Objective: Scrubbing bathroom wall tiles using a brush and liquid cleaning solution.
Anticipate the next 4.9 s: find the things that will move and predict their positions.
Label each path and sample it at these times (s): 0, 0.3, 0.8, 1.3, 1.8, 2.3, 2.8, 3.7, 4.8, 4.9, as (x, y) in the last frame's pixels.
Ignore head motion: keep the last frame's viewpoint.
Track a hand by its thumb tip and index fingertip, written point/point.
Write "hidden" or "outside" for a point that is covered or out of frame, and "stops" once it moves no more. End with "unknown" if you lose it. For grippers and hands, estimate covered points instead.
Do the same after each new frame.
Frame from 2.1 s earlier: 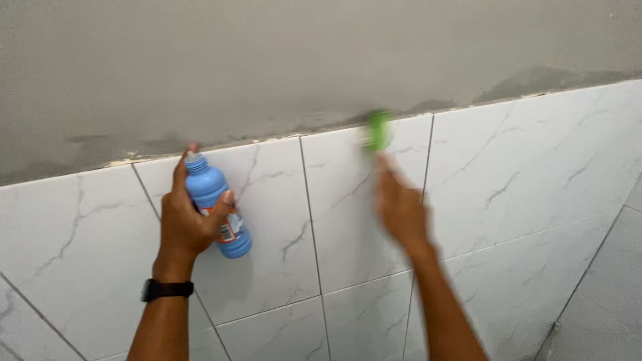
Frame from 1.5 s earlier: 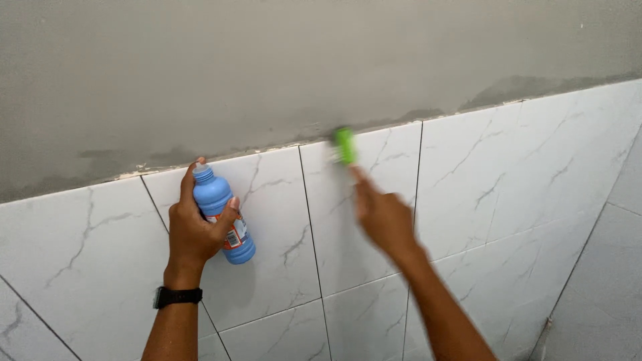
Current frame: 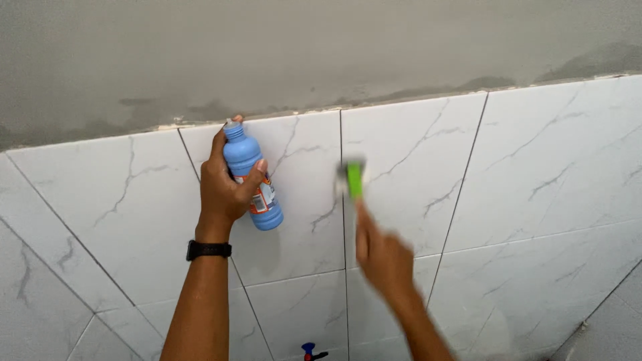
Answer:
green scrub brush: (355, 188) (355, 194) (386, 219) (384, 184) (494, 112) (499, 130) (376, 154) (507, 108) (360, 120) (362, 158)
right hand: (361, 229)/(366, 203) (362, 229)/(364, 203) (392, 249)/(393, 219) (399, 227)/(396, 201) (483, 148)/(487, 125) (467, 166)/(450, 186) (386, 194)/(382, 167) (488, 148)/(490, 123) (360, 163)/(360, 133) (364, 200)/(365, 175)

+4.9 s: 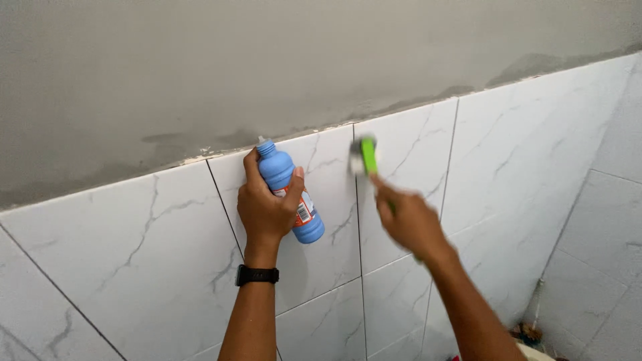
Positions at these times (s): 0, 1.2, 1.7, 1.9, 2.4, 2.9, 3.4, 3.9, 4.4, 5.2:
blue cleaning solution bottle: (289, 193) (290, 198) (290, 198) (289, 196) (276, 197) (265, 195) (272, 200) stops
green scrub brush: (369, 163) (393, 132) (400, 172) (418, 120) (432, 145) (374, 175) (350, 162) (449, 103) (461, 112) (479, 131)
left hand: (301, 168)/(267, 146) (301, 176)/(269, 155) (296, 177)/(268, 149) (296, 174)/(266, 145) (283, 176)/(253, 149) (272, 174)/(245, 148) (276, 178)/(246, 149) (278, 178)/(246, 150) stops
right hand: (381, 199)/(373, 179) (406, 166)/(395, 143) (419, 201)/(408, 177) (427, 153)/(416, 133) (443, 171)/(439, 148) (400, 203)/(387, 183) (373, 197)/(358, 171) (452, 130)/(442, 139) (459, 142)/(456, 124) (469, 154)/(464, 144)

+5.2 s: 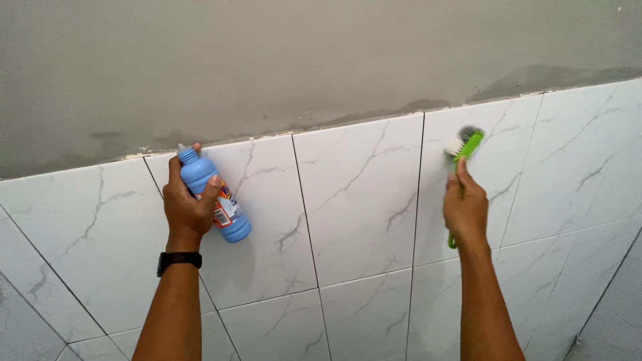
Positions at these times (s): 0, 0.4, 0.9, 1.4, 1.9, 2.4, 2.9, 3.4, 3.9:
blue cleaning solution bottle: (214, 196) (215, 198) (220, 197) (249, 239) (251, 239) (247, 236) stops
green scrub brush: (463, 153) (308, 214) (316, 219) (457, 202) (429, 219) (315, 280) (343, 250) (453, 227) (365, 227)
left hand: (216, 175)/(197, 148) (220, 180)/(200, 150) (226, 180)/(201, 152) (258, 224)/(241, 213) (260, 226)/(240, 215) (255, 220)/(239, 215) (256, 226)/(237, 217) stops
right hand: (447, 179)/(448, 166) (327, 245)/(318, 224) (330, 252)/(329, 237) (443, 223)/(442, 218) (421, 246)/(424, 254) (328, 312)/(324, 286) (348, 282)/(356, 274) (439, 244)/(447, 232) (366, 257)/(366, 267)

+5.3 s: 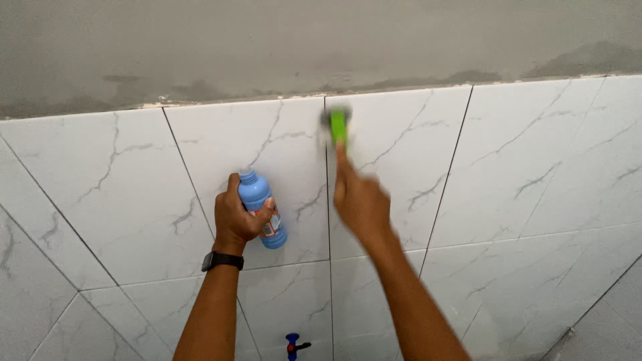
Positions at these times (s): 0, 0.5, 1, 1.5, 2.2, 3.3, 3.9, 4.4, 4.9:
green scrub brush: (339, 133) (340, 245) (352, 209) (378, 108) (377, 99) (384, 234) (397, 264) (440, 180) (473, 96)
right hand: (341, 177)/(343, 140) (340, 278)/(342, 251) (351, 254)/(355, 226) (372, 157)/(376, 123) (370, 147)/(376, 111) (385, 265)/(387, 238) (392, 291)/(397, 272) (439, 209)/(445, 185) (461, 138)/(467, 108)

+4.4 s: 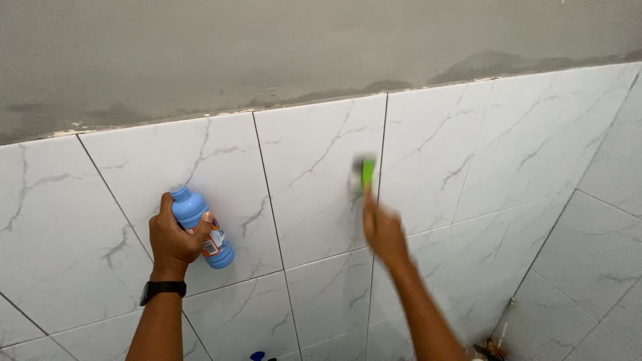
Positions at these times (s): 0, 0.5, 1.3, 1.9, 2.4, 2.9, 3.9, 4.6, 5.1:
blue cleaning solution bottle: (202, 227) (197, 233) (264, 154) (178, 145) (167, 155) (170, 162) (160, 161) (152, 165) (157, 159)
green scrub brush: (366, 179) (376, 103) (374, 136) (372, 115) (311, 131) (290, 140) (271, 131) (273, 144) (270, 105)
left hand: (212, 212)/(187, 200) (206, 215)/(181, 207) (282, 151)/(280, 150) (206, 147)/(163, 134) (185, 161)/(141, 119) (186, 162)/(141, 117) (187, 152)/(152, 132) (177, 156)/(162, 129) (177, 149)/(165, 131)
right hand: (368, 205)/(371, 183) (372, 140)/(374, 114) (367, 172)/(366, 151) (361, 140)/(358, 131) (311, 169)/(317, 155) (294, 181)/(292, 157) (288, 170)/(283, 149) (278, 189)/(277, 150) (274, 159)/(271, 116)

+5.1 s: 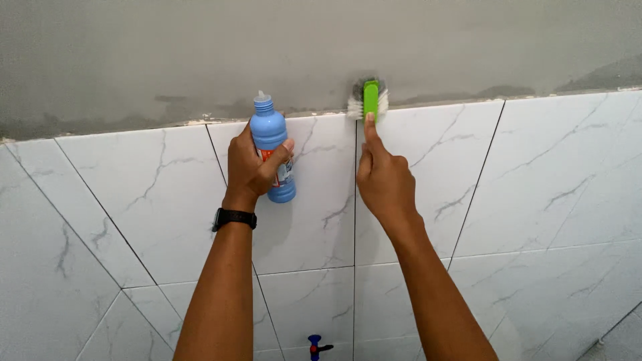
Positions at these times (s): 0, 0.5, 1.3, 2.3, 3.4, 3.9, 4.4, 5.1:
green scrub brush: (370, 108) (363, 176) (368, 117) (387, 210) (359, 266) (364, 137) (363, 171) (365, 185)
left hand: (291, 141)/(281, 125) (287, 145)/(277, 124) (290, 144)/(278, 122) (290, 150)/(281, 124) (285, 146)/(277, 125) (286, 145)/(277, 131) (286, 144)/(275, 140) (285, 147)/(275, 125)
right hand: (366, 159)/(370, 119) (361, 212)/(366, 182) (362, 164)/(366, 129) (389, 250)/(393, 225) (357, 301)/(362, 280) (366, 182)/(367, 150) (362, 213)/(368, 187) (366, 243)/(370, 216)

